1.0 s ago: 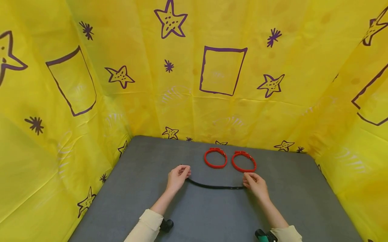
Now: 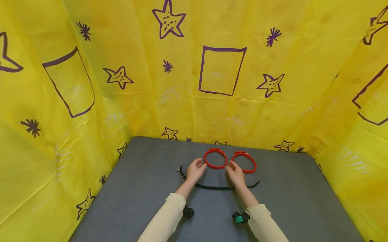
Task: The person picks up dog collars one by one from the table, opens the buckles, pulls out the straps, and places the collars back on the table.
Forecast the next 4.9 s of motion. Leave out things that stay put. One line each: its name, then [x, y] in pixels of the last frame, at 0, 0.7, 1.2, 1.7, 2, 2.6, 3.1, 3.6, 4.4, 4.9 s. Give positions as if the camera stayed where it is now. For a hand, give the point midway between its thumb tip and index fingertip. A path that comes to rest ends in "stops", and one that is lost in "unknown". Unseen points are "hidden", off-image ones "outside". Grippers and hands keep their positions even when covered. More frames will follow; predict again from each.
red dog collar: [215, 159] [215, 159] [215, 160] [216, 161] [215, 162] [213, 163] [213, 166] [214, 168] [215, 175] [216, 177]
left hand: [202, 163] [205, 161] [205, 162] [205, 163] [204, 163] [201, 165] [200, 167] [200, 170] [200, 175] [200, 178]
right hand: [226, 165] [224, 163] [223, 163] [223, 165] [223, 166] [221, 169] [222, 172] [226, 174] [227, 171] [228, 176]

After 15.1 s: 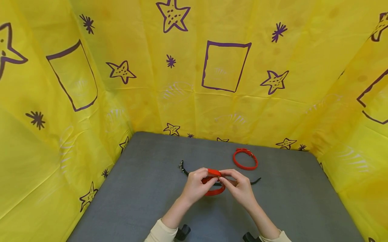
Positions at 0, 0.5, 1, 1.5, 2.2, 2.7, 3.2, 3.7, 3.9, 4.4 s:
left hand: [216, 180] [215, 182] [214, 182] [213, 182] [211, 179] [209, 178] [208, 178] [207, 178] [207, 178] [209, 180]

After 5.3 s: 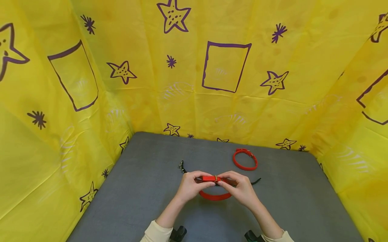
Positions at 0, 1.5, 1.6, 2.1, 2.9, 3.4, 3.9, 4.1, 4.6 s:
red dog collar: [215, 188] [214, 187] [214, 187] [213, 194] [218, 199] [218, 199] [217, 201] stops
left hand: [211, 183] [205, 178] [203, 177] [192, 175] [177, 179] [175, 184] [173, 186] stops
right hand: [216, 183] [223, 181] [224, 180] [235, 182] [251, 188] [254, 194] [252, 198] stops

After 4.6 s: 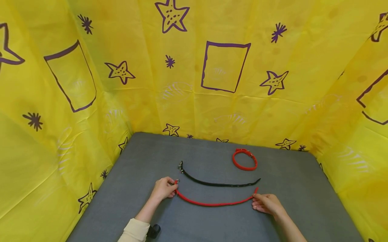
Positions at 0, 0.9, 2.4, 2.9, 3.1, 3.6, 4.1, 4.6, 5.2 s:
red dog collar: [245, 159] [245, 159] [245, 159] [245, 159] [245, 159] [245, 159] [244, 160] [241, 160] [234, 159]
left hand: [173, 188] [174, 184] [224, 161] [229, 156] [231, 156] [234, 160] [233, 161] [228, 161] [220, 160]
right hand: [251, 201] [252, 200] [258, 166] [260, 164] [259, 163] [257, 163] [254, 165] [252, 165] [245, 164]

